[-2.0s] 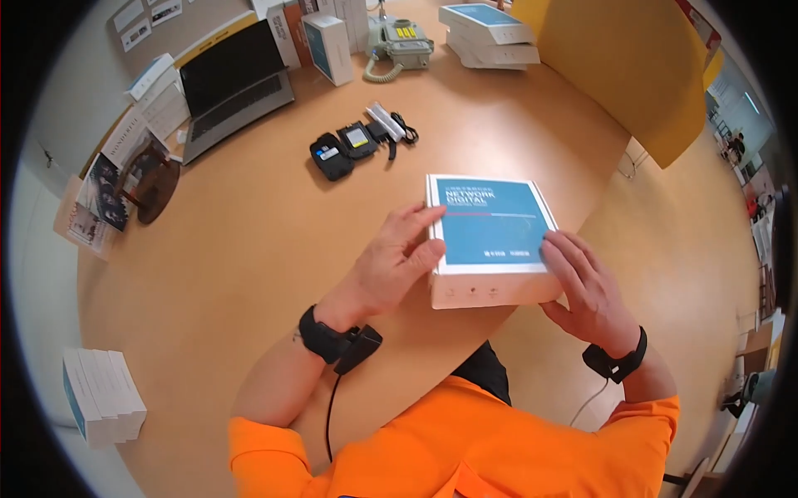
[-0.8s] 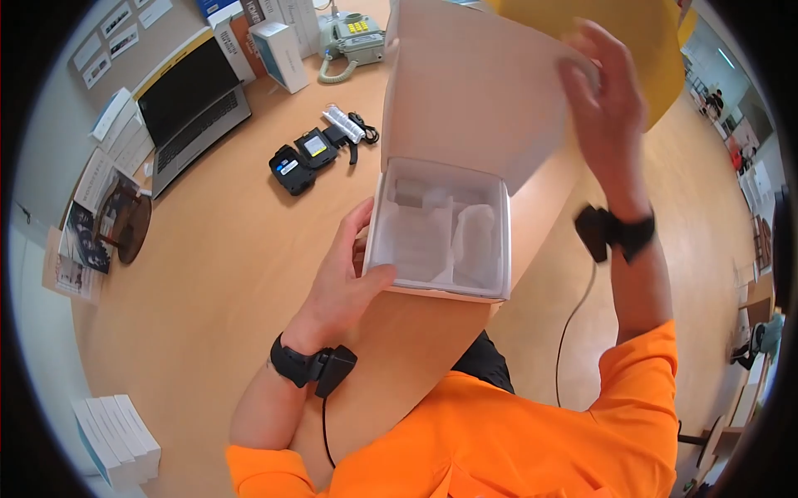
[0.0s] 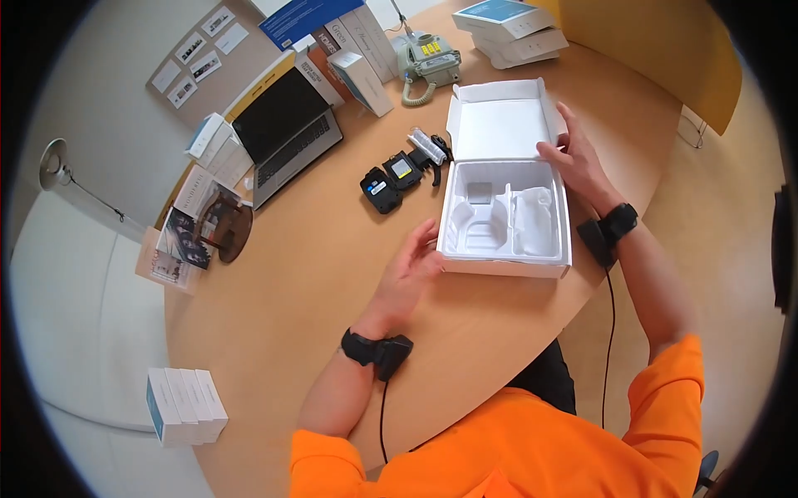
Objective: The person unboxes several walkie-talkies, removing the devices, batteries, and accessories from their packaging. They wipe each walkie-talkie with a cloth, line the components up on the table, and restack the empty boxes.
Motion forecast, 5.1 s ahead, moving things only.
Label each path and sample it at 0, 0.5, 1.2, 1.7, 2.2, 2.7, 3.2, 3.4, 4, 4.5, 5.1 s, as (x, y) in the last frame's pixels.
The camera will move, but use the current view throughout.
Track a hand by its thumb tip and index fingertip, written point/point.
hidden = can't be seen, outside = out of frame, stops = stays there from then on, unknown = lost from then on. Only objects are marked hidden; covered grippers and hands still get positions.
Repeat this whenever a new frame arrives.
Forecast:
black walkie-talkie: (380, 190) (382, 190) (329, 260) (330, 256) (319, 260) (310, 268) (320, 263) (320, 264) (380, 222) (606, 214) (400, 258)
black battery pack: (401, 169) (401, 169) (400, 175) (370, 183) (314, 239) (299, 274) (308, 270) (309, 270) hidden hidden hidden
white protective sleeve: (534, 220) (534, 220) (534, 220) (534, 220) (534, 220) (534, 220) (534, 220) (534, 220) (534, 220) (529, 226) (301, 248)
left hand: (441, 252)/(435, 220) (383, 182)/(368, 191) (314, 253)/(327, 243) (313, 252)/(328, 245) (290, 257)/(304, 245) (283, 261)/(294, 238) (294, 256)/(303, 236) (293, 257)/(302, 236) (276, 251)/(304, 216) (526, 204)/(508, 186) (271, 249)/(268, 241)
right hand: (543, 146)/(558, 109) (579, 139)/(578, 117) (388, 163)/(398, 158) (378, 182)/(376, 166) (319, 246)/(311, 227) (320, 299)/(292, 268) (321, 295)/(302, 263) (324, 296)/(302, 263) (376, 252)/(379, 182) (645, 204)/(613, 174) (410, 229)/(388, 210)

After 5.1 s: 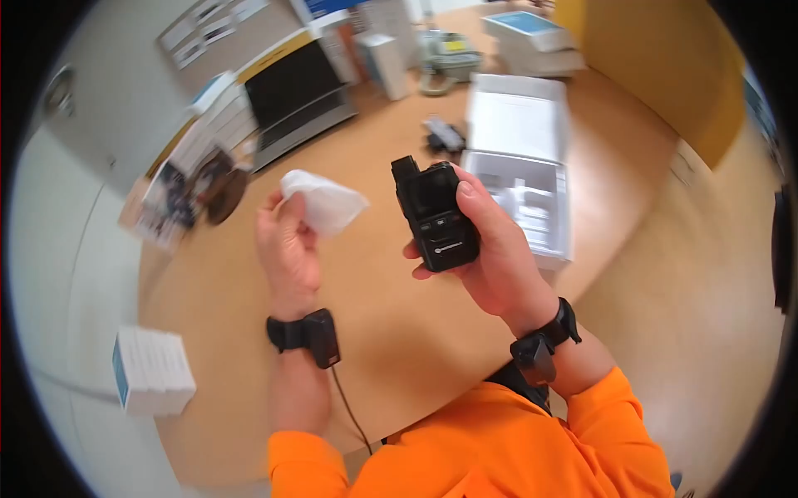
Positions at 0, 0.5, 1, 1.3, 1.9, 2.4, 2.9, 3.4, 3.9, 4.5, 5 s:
black walkie-talkie: (438, 217) (355, 252) (366, 245) (365, 251) (366, 244) (368, 241) (371, 239) (373, 234) (378, 224) (358, 240) (360, 252)
white protective sleeve: (323, 202) (302, 197) (307, 196) (314, 197) (321, 196) (320, 200) (328, 197) (333, 194) (352, 187) (356, 194) (368, 205)
left hand: (292, 197)/(287, 190) (270, 200)/(281, 190) (275, 199)/(289, 184) (279, 198)/(295, 184) (310, 203)/(301, 185) (316, 203)/(317, 188) (334, 204)/(344, 194) (338, 199)/(340, 195) (346, 204)/(378, 198) (335, 206)/(371, 212) (367, 251)/(377, 238)
right hand: (465, 183)/(432, 170) (367, 223)/(348, 232) (381, 211)/(350, 232) (376, 218)/(344, 239) (389, 207)/(349, 228) (388, 205)/(355, 226) (390, 204)/(357, 215) (387, 205)/(368, 199) (361, 245)/(386, 192) (385, 214)/(379, 200) (384, 212)/(387, 211)

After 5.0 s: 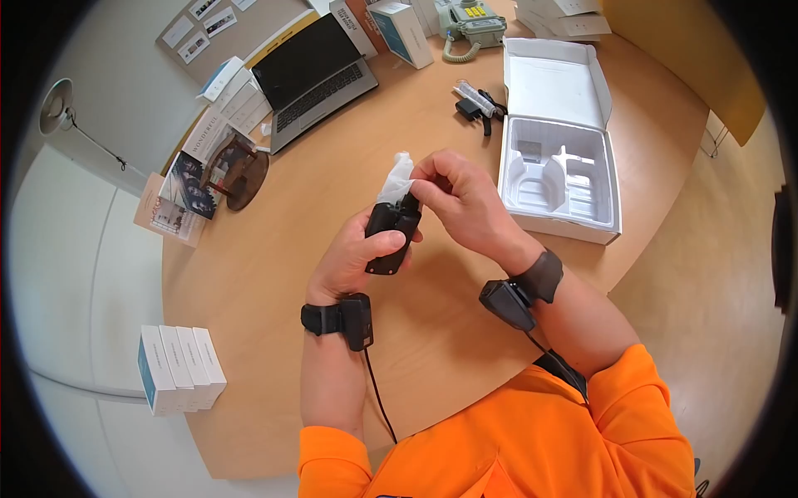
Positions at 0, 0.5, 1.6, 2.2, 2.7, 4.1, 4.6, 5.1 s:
black walkie-talkie: (391, 233) (387, 221) (384, 218) (383, 219) (382, 218) (375, 202) (387, 187) (404, 197)
white protective sleeve: (398, 179) (399, 172) (403, 167) (399, 174) (393, 173) (361, 178) (378, 172) (401, 182)
left hand: (400, 231)/(410, 216) (411, 221)/(402, 205) (360, 181)/(377, 175) (358, 188)/(385, 192) (347, 183)/(376, 186) (324, 198)/(327, 152) (393, 211)/(400, 183) (346, 229)/(360, 161)
right hand: (416, 187)/(420, 185) (409, 196)/(415, 186) (408, 204)/(415, 198) (406, 209)/(412, 200) (400, 217)/(407, 208) (377, 242)/(380, 219) (382, 243)/(379, 220) (383, 271)/(374, 259)

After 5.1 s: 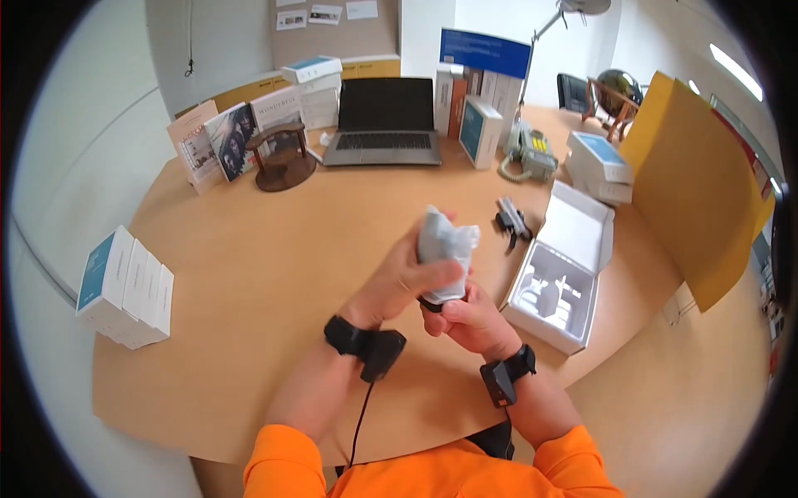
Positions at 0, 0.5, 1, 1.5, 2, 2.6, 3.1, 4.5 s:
black walkie-talkie: (443, 264) (490, 290) (570, 297) (565, 313) (566, 316) (581, 307) stops
white protective sleeve: (445, 251) (495, 280) (575, 290) (568, 307) (567, 309) (582, 298) stops
rolled white paper leaflet: (512, 215) (512, 215) (512, 215) (512, 215) (512, 215) (512, 215) (513, 217) (585, 266)
left hand: (457, 264)/(455, 222) (532, 311)/(518, 286) (585, 326)/(578, 284) (564, 332)/(581, 302) (561, 333)/(565, 319) (572, 328)/(579, 310) (515, 213)/(503, 215) (576, 258)/(575, 253)
right hand: (449, 306)/(429, 296) (523, 345)/(504, 334) (603, 275)/(594, 265) (588, 286)/(582, 277) (577, 290)/(573, 277) (602, 271)/(599, 267) (614, 253)/(600, 256) (609, 248)/(599, 251)

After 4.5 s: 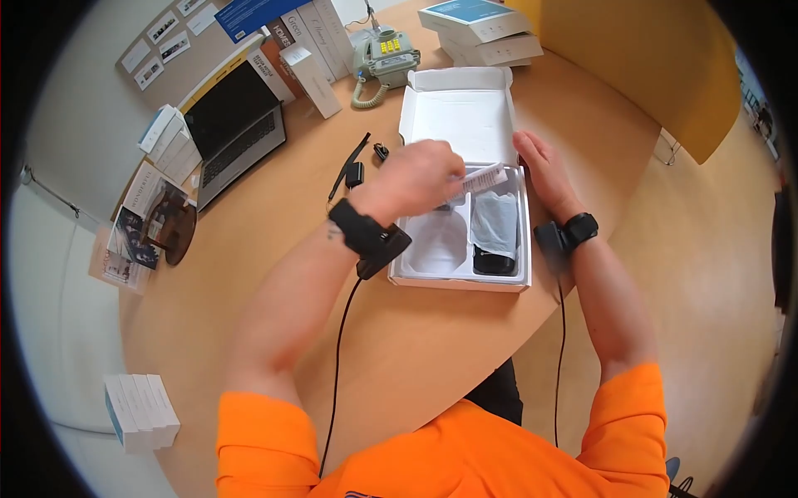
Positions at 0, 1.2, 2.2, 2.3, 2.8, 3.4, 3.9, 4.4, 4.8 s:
blue and white product box: (460, 209) (460, 209) (460, 209) (460, 209) (460, 209) (460, 209) (460, 209) (446, 230) (410, 272)
rolled white paper leaflet: (481, 179) hidden (435, 201) stops
black lanyard strap: (348, 166) (492, 183) (483, 180) stops
coiled black cable: (382, 152) (382, 152) (363, 137) (356, 143) (435, 189) stops
black charger plug: (354, 174) (354, 174) hidden hidden hidden (390, 191) (436, 246) (427, 272) (427, 272)
left hand: (456, 178)/(455, 171) (439, 186)/(440, 188) (372, 163)/(367, 158) (363, 152)/(358, 140) (390, 151)/(401, 132) (397, 212)/(392, 180) (437, 246)/(439, 221) (383, 201)/(387, 182) (333, 277)/(328, 236)
right hand: (512, 136)/(505, 143) (512, 135)/(504, 141) (514, 136)/(506, 144) (513, 135)/(506, 144) (515, 136)/(505, 146) (514, 135)/(505, 148) (514, 133)/(505, 149) (498, 174)/(488, 143) (451, 251)/(439, 204)

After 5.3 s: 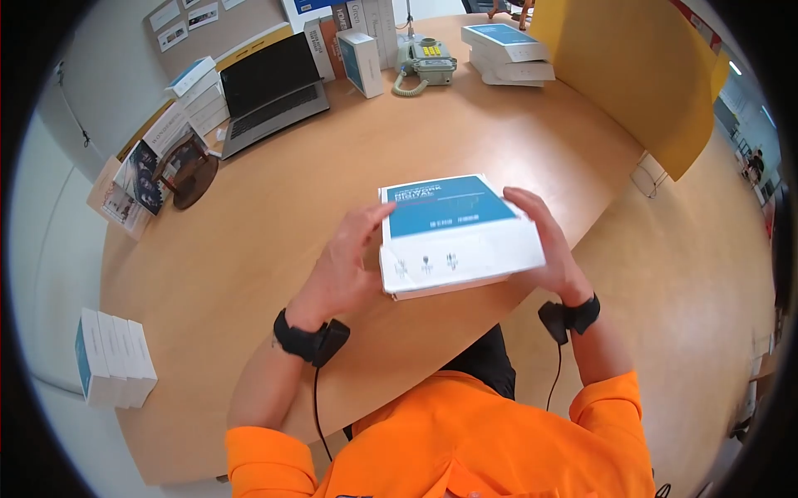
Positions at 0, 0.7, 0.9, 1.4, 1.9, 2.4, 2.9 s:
blue and white product box: (455, 234) (446, 224) (432, 206) (428, 195) (425, 187) (391, 203) (276, 324)
left hand: (397, 266)/(391, 205) (392, 274)/(380, 217) (386, 247)/(359, 187) (381, 219)/(346, 167) (380, 212)/(366, 171) (331, 223)/(327, 202) (216, 363)/(214, 348)
right hand: (508, 250)/(509, 194) (519, 244)/(510, 208) (501, 208)/(495, 177) (519, 162)/(475, 145) (481, 182)/(467, 145) (445, 215)/(427, 182) (365, 376)/(334, 368)

